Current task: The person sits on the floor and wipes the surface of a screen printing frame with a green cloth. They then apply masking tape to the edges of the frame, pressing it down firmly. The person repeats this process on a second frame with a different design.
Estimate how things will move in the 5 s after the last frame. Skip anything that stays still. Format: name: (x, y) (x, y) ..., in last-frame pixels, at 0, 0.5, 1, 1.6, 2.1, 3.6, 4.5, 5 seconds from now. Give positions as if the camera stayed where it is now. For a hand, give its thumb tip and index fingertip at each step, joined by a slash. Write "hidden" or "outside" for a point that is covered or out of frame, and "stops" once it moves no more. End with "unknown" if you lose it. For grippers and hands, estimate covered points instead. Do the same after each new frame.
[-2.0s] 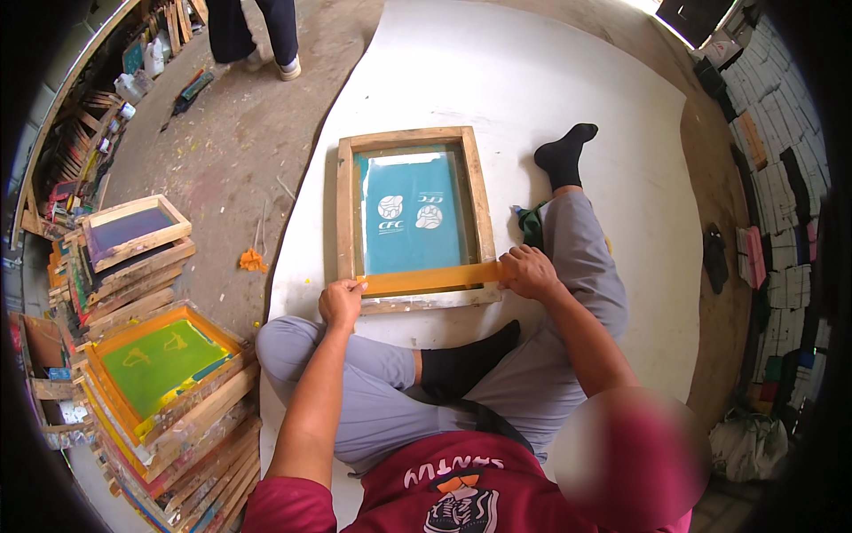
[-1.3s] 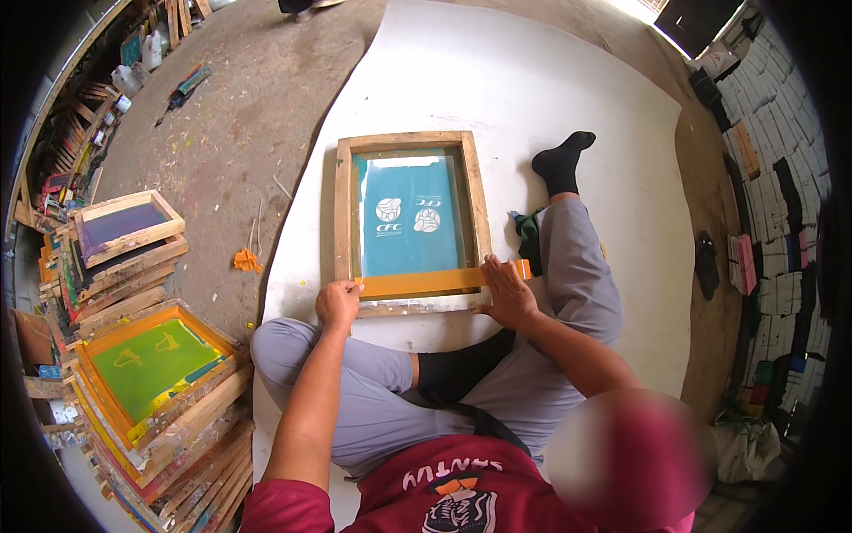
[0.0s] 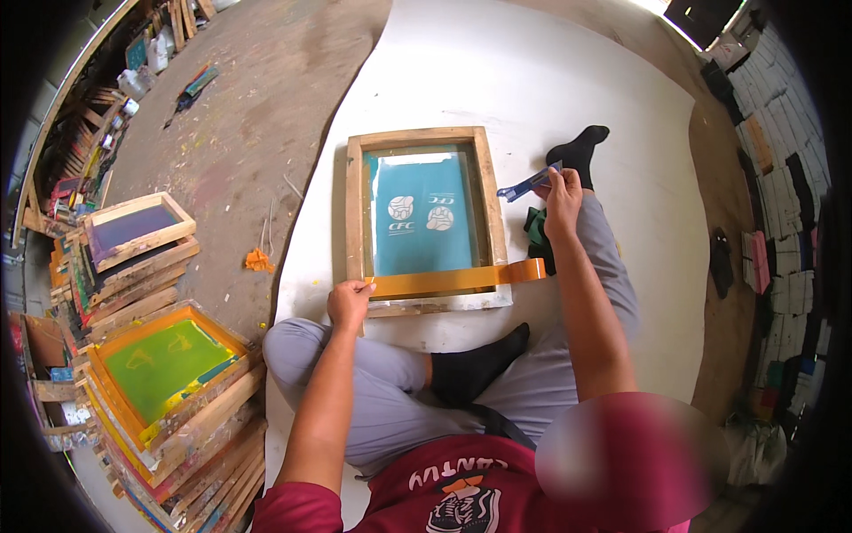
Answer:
orange tape strip: (437, 280) (438, 279) (436, 280) (435, 280) (437, 277) (422, 257) (426, 247) (427, 264)
blue utility knife: (528, 184) (514, 287) (505, 277) (501, 279) (515, 279) (530, 209) stops
left hand: (373, 284)/(366, 288) (375, 282)/(368, 286) (375, 284)/(366, 287) (374, 282)/(368, 287) (375, 281)/(368, 285) (400, 225)/(395, 221) (346, 246)/(343, 247) (361, 265)/(358, 266)
right hand: (551, 169)/(552, 175) (514, 282)/(514, 270) (505, 288)/(507, 268) (506, 292)/(505, 270) (517, 291)/(519, 269) (462, 232)/(466, 211) (497, 246)/(497, 249) (497, 259)/(498, 260)

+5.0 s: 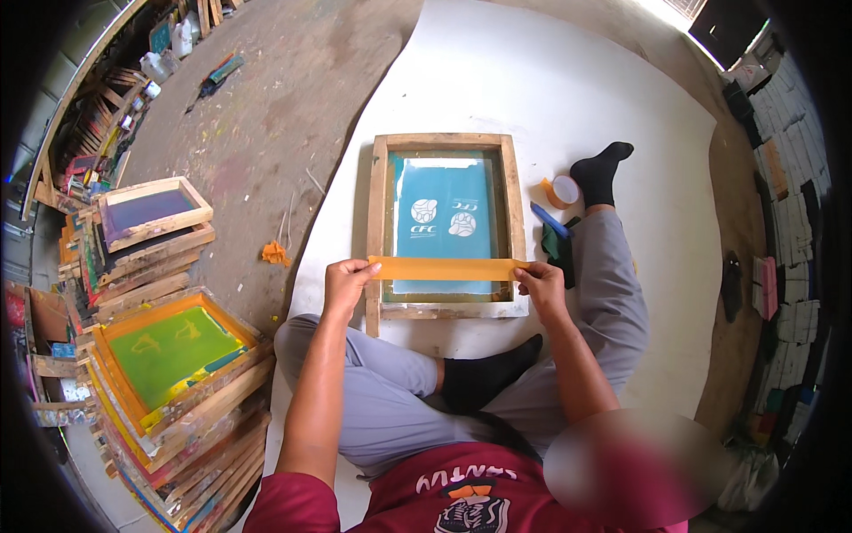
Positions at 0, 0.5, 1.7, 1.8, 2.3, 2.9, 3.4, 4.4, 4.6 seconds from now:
left hand: (379, 266)/(376, 267) (383, 282)/(376, 279) (384, 300)/(387, 301) stops
right hand: (515, 269)/(516, 269) (510, 285)/(516, 272) (508, 296)/(506, 294) (507, 298)/(504, 297) (510, 302)/(508, 304) (510, 300)/(506, 301) stops

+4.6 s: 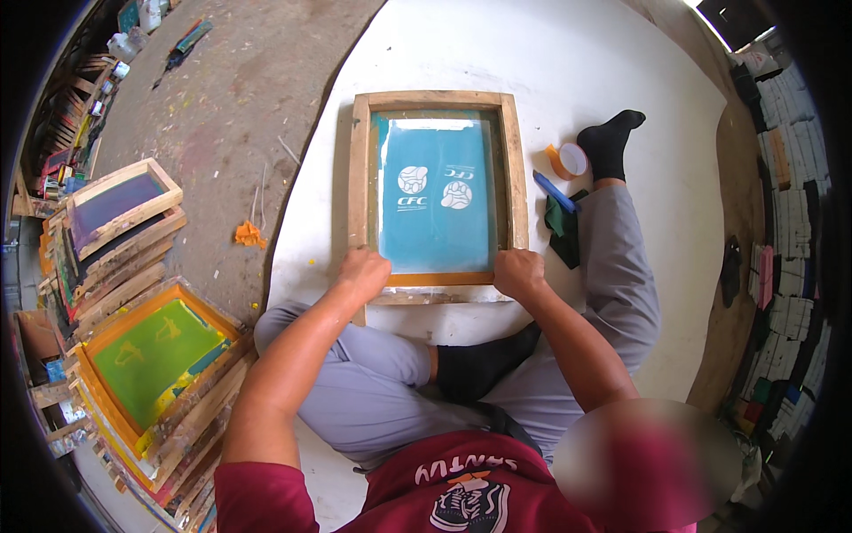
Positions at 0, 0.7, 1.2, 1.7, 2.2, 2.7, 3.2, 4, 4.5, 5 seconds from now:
left hand: (369, 278)/(370, 277) (373, 271)/(374, 269) (419, 302)/(414, 273) (406, 309)/(403, 284) (401, 307)/(396, 285) (383, 312)/(377, 294) (370, 294)/(366, 289) (352, 266)/(359, 247) (369, 270)/(369, 240) (369, 267)/(370, 239)
right hand: (506, 271)/(505, 273) (509, 268)/(508, 269) (471, 302)/(473, 272) (478, 305)/(478, 278) (478, 300)/(479, 277) (430, 313)/(431, 286) (421, 313)/(419, 288) (378, 318)/(378, 289) (373, 312)/(372, 295) (374, 300)/(376, 285)

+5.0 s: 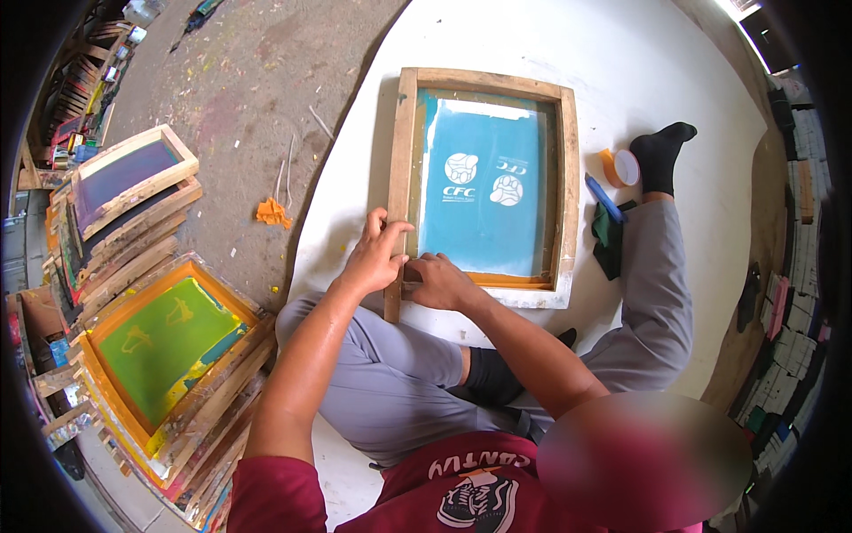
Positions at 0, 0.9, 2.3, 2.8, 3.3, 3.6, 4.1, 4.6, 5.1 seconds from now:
dark green cloth: (608, 240) (608, 240) (608, 240) (604, 226) (545, 232) (489, 252) (458, 250) (458, 244) (513, 245)
left hand: (404, 256)/(408, 226) (404, 259)/(408, 228) (398, 258)/(403, 228) (397, 256)/(402, 226) (402, 238)/(380, 200) stops
right hand: (406, 291)/(409, 275) (420, 308)/(423, 291) (532, 277)/(531, 262) (619, 224)/(618, 221) (528, 263)/(524, 252) (441, 307)/(451, 291) (409, 311)/(416, 280) (405, 310)/(414, 285) (481, 322)/(499, 289)

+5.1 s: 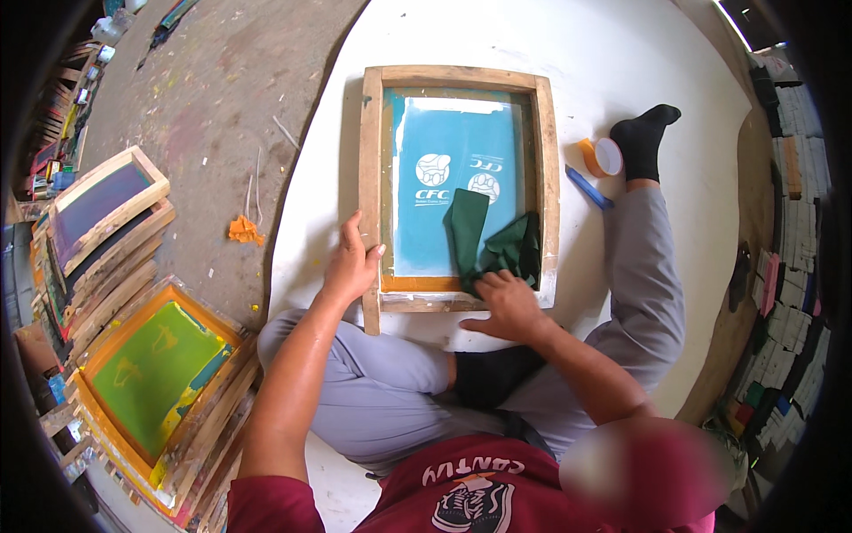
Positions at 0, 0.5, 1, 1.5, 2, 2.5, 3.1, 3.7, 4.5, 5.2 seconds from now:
dark green cloth: (493, 245) (440, 245) (442, 244) (436, 251) (438, 250) (478, 252) (469, 250) (490, 251) (436, 254) (446, 256)
right hand: (465, 326)/(481, 291) (396, 316)/(409, 288) (435, 298)/(446, 285) (390, 311)/(392, 293) (402, 320)/(423, 296) (463, 309)/(491, 289) (440, 328)/(470, 298) (476, 319)/(505, 293) (391, 321)/(399, 290) (410, 321)/(434, 293)

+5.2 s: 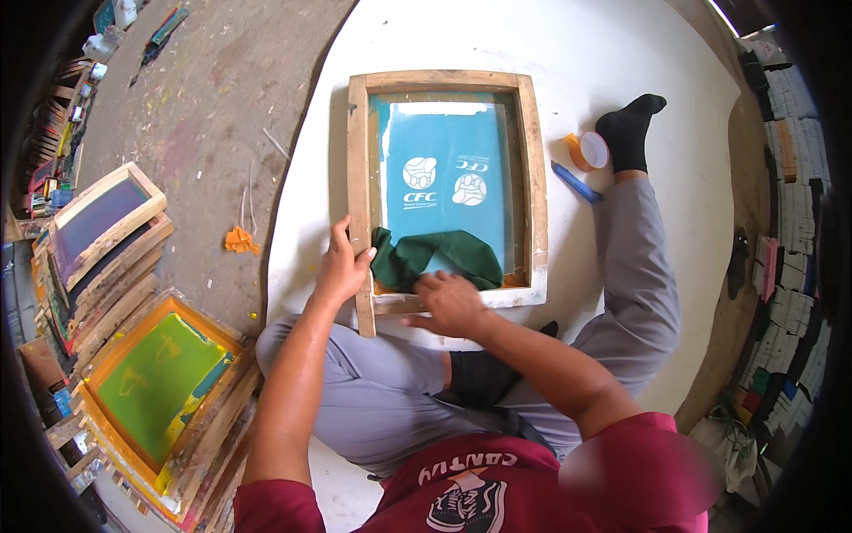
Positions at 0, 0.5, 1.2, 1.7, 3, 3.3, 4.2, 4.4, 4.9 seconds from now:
wooden screen frame with blue mesh: (446, 188) (446, 188) (446, 188) (446, 188) (398, 190) (407, 185) (437, 194) stops
dark green cloth: (434, 257) (451, 248) (422, 256) (415, 195) (458, 185) stops
left hand: (371, 249)/(345, 217) (370, 248)/(345, 215) (373, 246)/(346, 215) (374, 245)/(347, 212) (336, 259)/(301, 257) (319, 234)/(292, 231) (332, 224)/(318, 208) (343, 229)/(320, 210) (335, 231)/(312, 215)
right hand: (404, 323)/(427, 295) (436, 296)/(442, 286) (441, 202)/(428, 188) (400, 259)/(411, 222) (486, 246)/(473, 220) (468, 260)/(466, 227) (468, 295)/(485, 277) (475, 283)/(488, 261) (563, 159)/(578, 144)

